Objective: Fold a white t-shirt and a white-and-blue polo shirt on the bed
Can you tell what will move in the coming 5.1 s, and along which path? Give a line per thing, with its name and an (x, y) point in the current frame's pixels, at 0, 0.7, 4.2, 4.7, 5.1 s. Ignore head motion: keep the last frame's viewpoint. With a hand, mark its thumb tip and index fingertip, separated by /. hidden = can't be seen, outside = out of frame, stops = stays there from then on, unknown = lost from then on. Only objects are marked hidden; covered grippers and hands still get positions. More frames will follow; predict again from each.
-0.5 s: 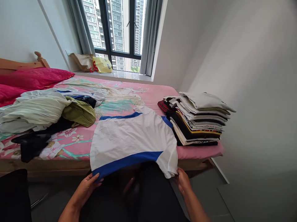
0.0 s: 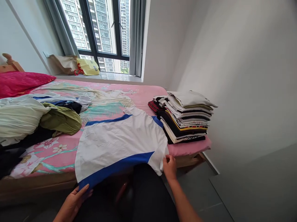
white-and-blue polo shirt: (122, 143) (125, 145) (115, 148) (127, 134) (140, 143)
right hand: (165, 158)/(168, 156) (152, 171)/(152, 168) (105, 119)/(107, 118) (157, 69)/(153, 66) (183, 69)/(178, 65)

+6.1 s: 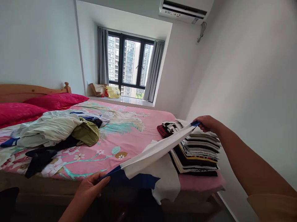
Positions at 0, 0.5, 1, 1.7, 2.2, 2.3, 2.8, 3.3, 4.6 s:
white-and-blue polo shirt: (154, 163) (154, 166) (152, 168) (151, 174) (150, 172) (150, 172) (150, 174) (155, 168) (157, 168)
left hand: (107, 179)/(106, 181) (110, 180)/(106, 185) (109, 185)/(104, 193) (119, 197)/(115, 185) (136, 180)/(138, 184) (137, 181)/(140, 187) (141, 193)/(145, 184) (133, 183)/(130, 188) (125, 196)/(129, 192)
right hand: (196, 120)/(192, 120) (195, 123)/(192, 122) (184, 127)/(185, 128) (166, 130)/(170, 135) (161, 139)/(164, 142) (162, 140)/(165, 143) (167, 156)/(170, 159) unknown

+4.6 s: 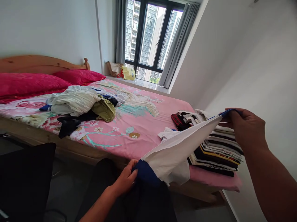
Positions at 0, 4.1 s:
white-and-blue polo shirt: (174, 154) (123, 131)
right hand: (229, 112)/(226, 109) (107, 113)/(110, 110)

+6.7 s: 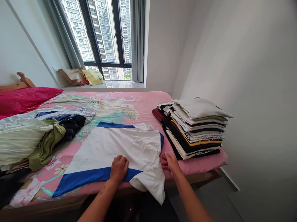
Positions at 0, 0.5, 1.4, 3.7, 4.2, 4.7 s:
white-and-blue polo shirt: (120, 150) (120, 149) (121, 150) (118, 154) (115, 155) (116, 150)
left hand: (127, 160)/(127, 161) (129, 163)/(129, 157) (128, 164)/(129, 155) unknown
right hand: (164, 152)/(163, 155) (167, 138)/(167, 138) (146, 124)/(147, 124) (131, 119)/(131, 117) (101, 126)/(103, 126) (95, 132)/(96, 127)

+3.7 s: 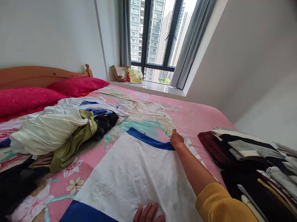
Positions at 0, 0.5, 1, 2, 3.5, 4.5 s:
white-and-blue polo shirt: (142, 176) (136, 174) (143, 178) (153, 182) (160, 189) (157, 186)
right hand: (170, 136)/(170, 132) (132, 131)/(134, 130) (125, 138)/(127, 132) (210, 162)/(211, 161) outside/(246, 220) outside/(219, 215)

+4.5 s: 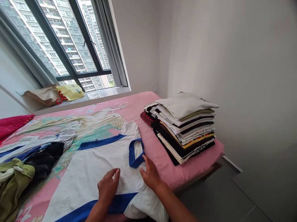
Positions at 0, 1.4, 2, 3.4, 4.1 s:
white-and-blue polo shirt: (102, 170) (130, 162) (128, 159) (125, 168) (110, 175)
left hand: (120, 170)/(121, 170) (143, 130)/(146, 130) (141, 132)/(144, 132) (148, 135)/(146, 128) (122, 193)/(120, 181)
right hand: (142, 169)/(143, 156) (162, 149)/(159, 150) (157, 155)/(156, 152) (161, 150)/(163, 151) (160, 155)/(162, 156)

